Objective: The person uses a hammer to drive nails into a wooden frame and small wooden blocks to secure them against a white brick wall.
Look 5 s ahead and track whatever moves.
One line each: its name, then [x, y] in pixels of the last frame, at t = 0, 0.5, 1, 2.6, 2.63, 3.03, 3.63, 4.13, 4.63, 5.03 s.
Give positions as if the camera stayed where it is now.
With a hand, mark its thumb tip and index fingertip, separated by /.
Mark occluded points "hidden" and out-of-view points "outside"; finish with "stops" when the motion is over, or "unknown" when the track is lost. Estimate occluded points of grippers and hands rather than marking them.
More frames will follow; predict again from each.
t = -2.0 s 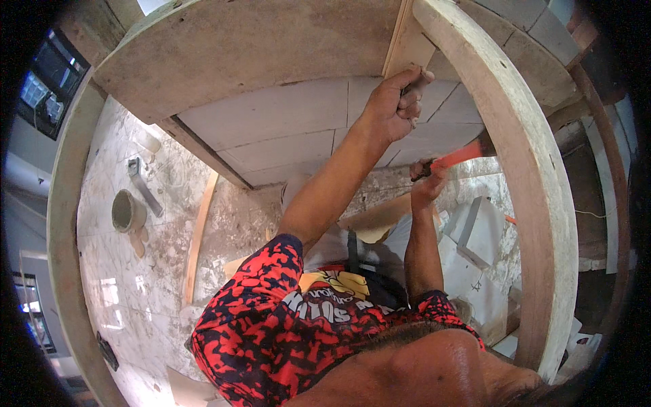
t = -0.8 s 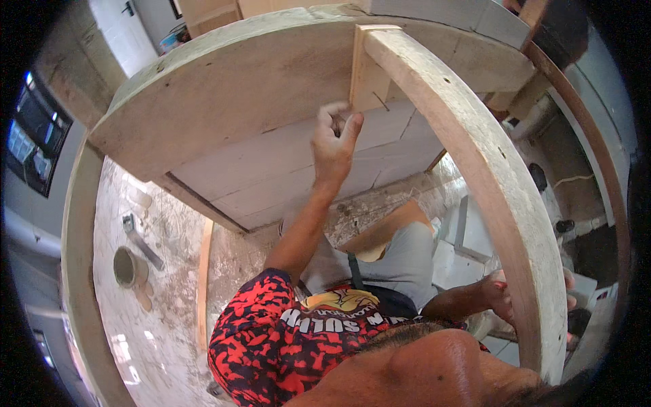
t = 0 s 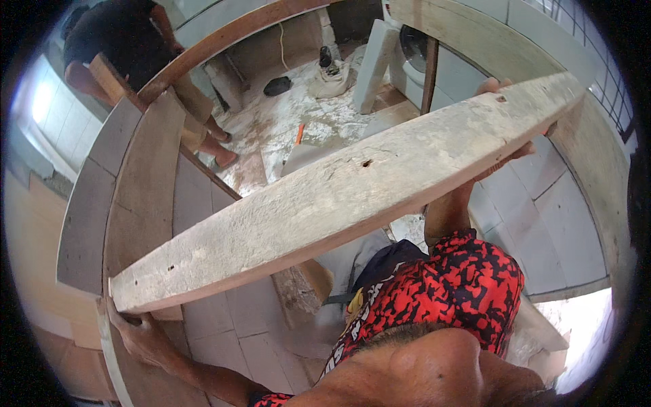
claw hammer with orange handle: [499, 109] [550, 140] hidden [227, 280] [228, 280] [215, 272] [232, 257] [219, 219] [225, 224] [212, 240]
left hand: [133, 304]/[106, 297] [135, 310]/[113, 302] [149, 315]/[118, 306] [117, 278]/[102, 274] [117, 278]/[102, 273] [114, 277]/[101, 273] [114, 282]/[97, 283] [94, 288]/[83, 286] [179, 289]/[166, 296] [154, 286]/[160, 283]
right hand: [537, 159]/[519, 92] [538, 160]/[532, 101] [492, 124]/[476, 94] [247, 288]/[257, 289] [248, 289]/[257, 288] [233, 284]/[239, 280] [245, 276]/[235, 269] [240, 243]/[233, 237] [244, 251]/[232, 250] [235, 259]/[227, 262]

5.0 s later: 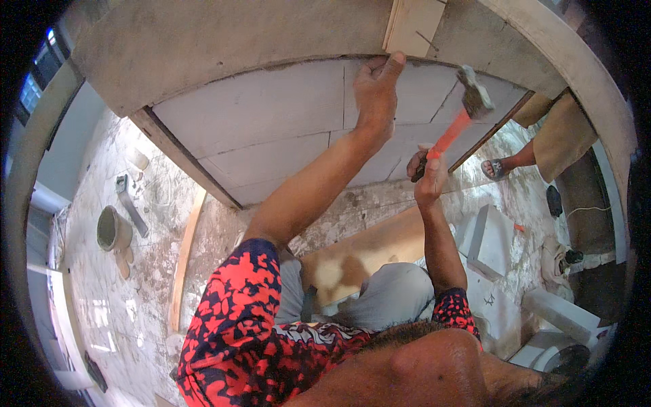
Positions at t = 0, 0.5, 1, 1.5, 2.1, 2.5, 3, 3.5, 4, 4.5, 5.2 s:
claw hammer with orange handle: [452, 132] [469, 173] [458, 145] [475, 183] [452, 114] [483, 216] [448, 117] [484, 222] [481, 172] [454, 108] [438, 106]
left hand: [398, 56]/[390, 63] [405, 52]/[380, 49] [403, 53]/[383, 46] [405, 54]/[380, 46] [408, 53]/[384, 46] [403, 51]/[379, 43] [410, 50]/[378, 40] [409, 51]/[379, 39] [411, 53]/[379, 40] [414, 52]/[383, 45] [411, 52]/[383, 44]
right hand: [436, 162]/[422, 148] [446, 171]/[424, 158] [433, 148]/[421, 145] [446, 167]/[431, 165] [434, 146]/[426, 153] [453, 165]/[429, 158] [434, 151]/[424, 157] [450, 162]/[430, 154] [443, 158]/[433, 165] [434, 148]/[428, 154] [434, 147]/[426, 150]

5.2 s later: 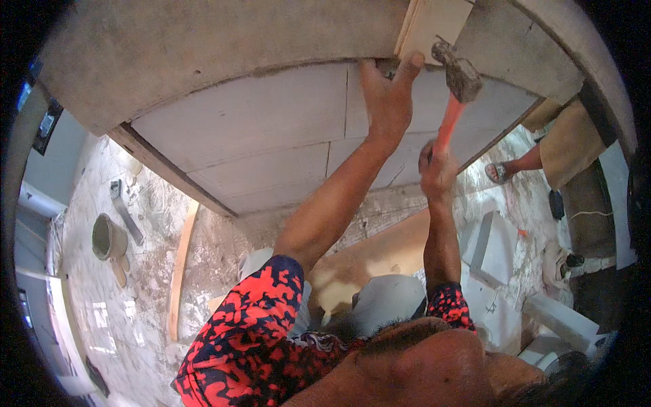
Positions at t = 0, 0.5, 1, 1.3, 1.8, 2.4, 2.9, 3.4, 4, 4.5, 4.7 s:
claw hammer with orange handle: [451, 118] [500, 268] [460, 136] [475, 130] [472, 168] [474, 170] [509, 220] [470, 121] [484, 144] [470, 114] [488, 133]
left hand: [427, 59]/[393, 46] [422, 58]/[388, 46] [427, 59]/[386, 45] [428, 58]/[391, 43] [426, 57]/[392, 48] [422, 59]/[389, 48] [428, 56]/[392, 43] [424, 58]/[392, 48] [430, 59]/[394, 45] [424, 62]/[394, 51] [407, 61]/[389, 55]
right hand: [445, 165]/[435, 165] [463, 200]/[446, 178] [440, 156]/[433, 161] [460, 168]/[447, 169] [453, 165]/[444, 160] [454, 167]/[441, 152] [473, 182]/[453, 168] [456, 145]/[446, 153] [462, 156]/[443, 152] [458, 146]/[442, 155] [474, 161]/[448, 162]

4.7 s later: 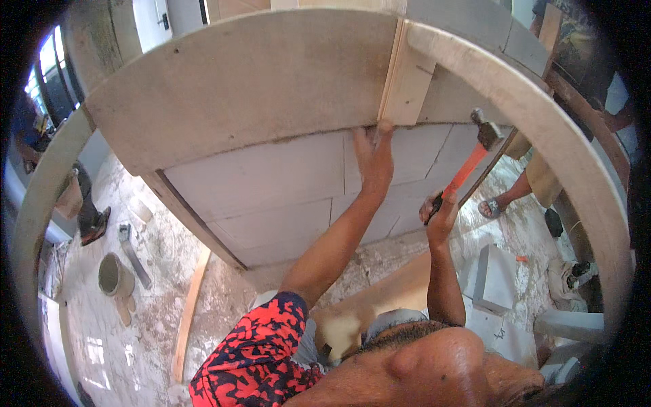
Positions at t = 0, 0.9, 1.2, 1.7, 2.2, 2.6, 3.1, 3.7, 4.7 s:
claw hammer with orange handle: [465, 170] [459, 175] [465, 150] [453, 144] [450, 139] [465, 182] [485, 177] [468, 179] [459, 153]
left hand: [386, 121]/[373, 117] [383, 124]/[395, 125] [378, 123]/[389, 122] [378, 124]/[392, 124] [377, 125]/[392, 126] [386, 128]/[389, 133] [394, 125]/[395, 132] [394, 124]/[391, 127] [409, 53]/[386, 15]
right hand: [455, 197]/[433, 203] [452, 212]/[447, 201] [474, 171]/[457, 158] [470, 161]/[449, 147] [458, 163]/[441, 152] [489, 208]/[497, 200] [522, 199]/[529, 186] [528, 187]/[535, 172] [468, 169]/[439, 163]

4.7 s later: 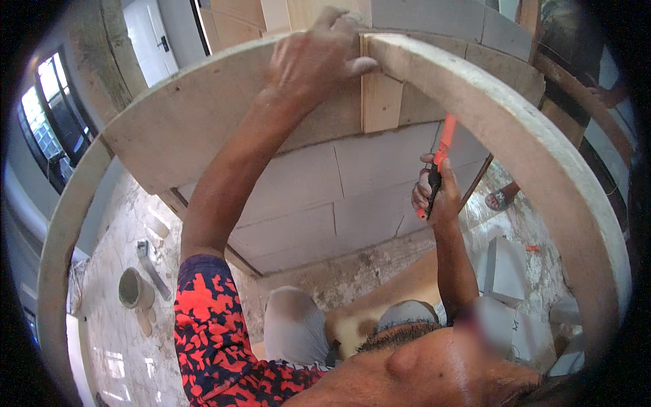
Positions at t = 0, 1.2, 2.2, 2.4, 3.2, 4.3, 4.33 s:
claw hammer with orange handle: [442, 149] [442, 165] [492, 243] [435, 152] [460, 212] [478, 221] [486, 235]
left hand: [372, 62]/[347, 30] [365, 48]/[342, 35] stops
right hand: [452, 163]/[425, 160] [421, 186]/[409, 176] [455, 222]/[437, 208] [428, 184]/[418, 193] [431, 217]/[421, 202] [439, 215]/[425, 205] [445, 224]/[431, 207]

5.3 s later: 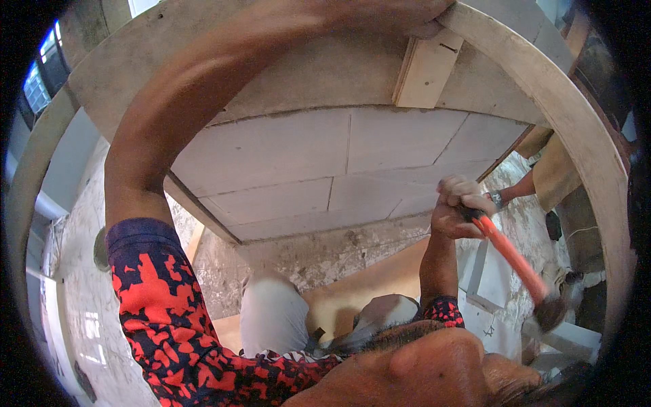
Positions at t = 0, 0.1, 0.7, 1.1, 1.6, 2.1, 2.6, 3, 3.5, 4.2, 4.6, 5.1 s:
claw hammer with orange handle: [508, 252] [457, 124] [500, 223] [447, 112] [492, 227] [469, 210] hidden hidden hidden hidden hidden hidden
left hand: [432, 8]/outside [432, 9]/outside [430, 5]/outside [430, 10]/outside [431, 11]/outside [414, 5]/outside [407, 24]/[401, 5] [382, 4]/[376, 29] [458, 343]/[459, 361] unknown
right hand: [474, 226]/[455, 197] [455, 171]/[435, 166] [466, 201]/[450, 179] [438, 160]/[431, 162] [445, 174]/[433, 177] [453, 226]/[442, 222] [464, 355]/[452, 365] outside outside unknown

